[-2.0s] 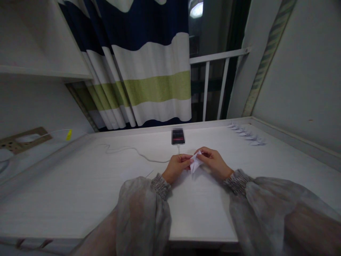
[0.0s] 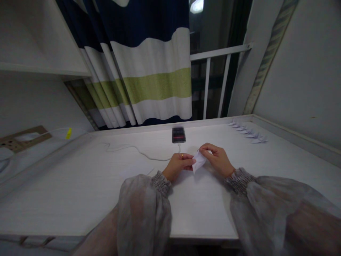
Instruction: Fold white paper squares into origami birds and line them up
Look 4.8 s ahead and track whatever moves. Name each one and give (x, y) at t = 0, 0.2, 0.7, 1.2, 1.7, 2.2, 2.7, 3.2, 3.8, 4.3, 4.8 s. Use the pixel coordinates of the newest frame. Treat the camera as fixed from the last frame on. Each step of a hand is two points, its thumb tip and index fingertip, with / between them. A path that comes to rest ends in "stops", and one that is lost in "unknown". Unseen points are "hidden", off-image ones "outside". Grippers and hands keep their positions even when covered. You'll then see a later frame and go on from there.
left hand: (198, 161)/(198, 161) (198, 162)/(197, 161) (198, 161)/(197, 162) (198, 163)/(197, 161) (198, 162)/(196, 162) (198, 161)/(195, 163) (198, 161)/(196, 162) (198, 162)/(196, 162) (198, 160)/(195, 160) (196, 158)/(188, 153) (198, 159)/(190, 152)
right hand: (201, 149)/(201, 154) (200, 149)/(198, 153) (196, 152)/(196, 156) (198, 149)/(195, 155) (193, 158)/(194, 159) (194, 157)/(195, 160) (196, 153)/(196, 156) (197, 151)/(195, 155) (193, 157)/(195, 158) (193, 154)/(194, 156) (195, 152)/(198, 155)

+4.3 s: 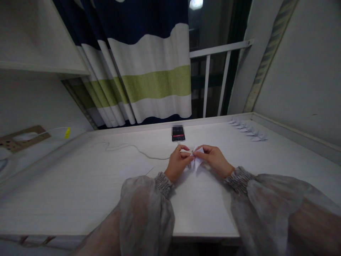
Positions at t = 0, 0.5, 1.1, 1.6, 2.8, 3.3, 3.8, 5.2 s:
white folded origami paper: (198, 161) (199, 158) (197, 158) (195, 156) (201, 152) (202, 151) (202, 151) (190, 154)
right hand: (193, 153)/(195, 154) (195, 151)/(198, 154) (196, 149)/(198, 148) (197, 148)/(197, 150) (203, 143)/(203, 149) (205, 142)/(205, 148) (205, 141)/(205, 147) (194, 153)/(191, 151)

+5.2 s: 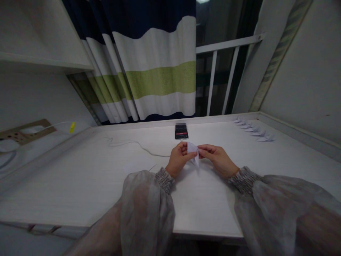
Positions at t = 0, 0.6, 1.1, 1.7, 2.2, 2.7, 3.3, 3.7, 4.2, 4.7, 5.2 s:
white folded origami paper: (193, 152) (193, 156) (193, 157) (194, 156) (194, 154) (194, 155) (195, 155) (195, 154) (196, 158) stops
left hand: (198, 154)/(192, 146) (199, 156)/(190, 147) (197, 151)/(191, 148) (196, 151)/(192, 146) (196, 152)/(189, 144) (197, 153)/(190, 145) (196, 149)/(188, 147) (199, 153)/(188, 147) (201, 158)/(195, 151) (203, 160)/(198, 153) (202, 161)/(199, 155)
right hand: (198, 151)/(195, 149) (198, 154)/(198, 152) (196, 156)/(201, 156) (196, 155)/(201, 155) (200, 153)/(197, 155) (198, 154)/(199, 157) (198, 155)/(200, 157) (197, 154)/(200, 158) (198, 151)/(199, 150) (200, 150)/(200, 151) (201, 149)/(201, 151)

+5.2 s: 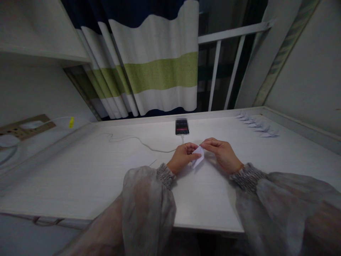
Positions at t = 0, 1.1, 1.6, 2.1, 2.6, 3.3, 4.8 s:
left hand: (203, 157)/(199, 150) (204, 162)/(207, 153) (203, 159)/(204, 153) (202, 157)/(202, 151) (201, 157)/(199, 150) (200, 154)/(196, 147) (201, 149)/(199, 148)
right hand: (201, 144)/(202, 146) (205, 146)/(205, 147) (203, 146)/(204, 149) (200, 146)/(202, 150) (199, 147)/(205, 154) (200, 147)/(203, 153) (198, 149)/(201, 154)

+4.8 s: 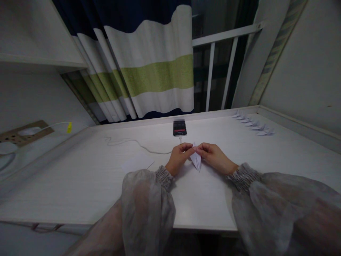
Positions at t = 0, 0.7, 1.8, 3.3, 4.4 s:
white folded origami paper: (196, 158) (195, 153) (195, 151) (195, 150) (192, 144)
left hand: (197, 149)/(196, 149) (187, 141)/(188, 147) (196, 150)/(192, 149) (194, 147)/(191, 147) (188, 143)/(185, 144)
right hand: (195, 150)/(198, 154) (194, 150)/(196, 155) (196, 149)/(196, 150) (198, 146)/(197, 149) (211, 131)/(205, 139)

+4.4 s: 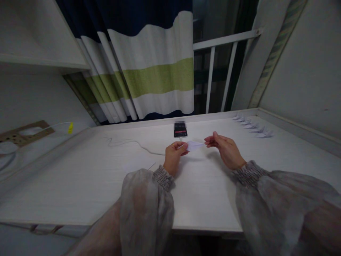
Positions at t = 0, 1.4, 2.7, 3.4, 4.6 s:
white folded origami paper: (193, 146) (195, 153) (195, 162) stops
left hand: (189, 144)/(186, 145) (199, 152)/(197, 148) (200, 151)/(201, 155) (201, 152)/(200, 154) (201, 154)/(200, 156)
right hand: (212, 133)/(206, 141) (202, 148)/(201, 147) (202, 153)/(202, 153) (201, 152)/(200, 151) (198, 152)/(198, 156)

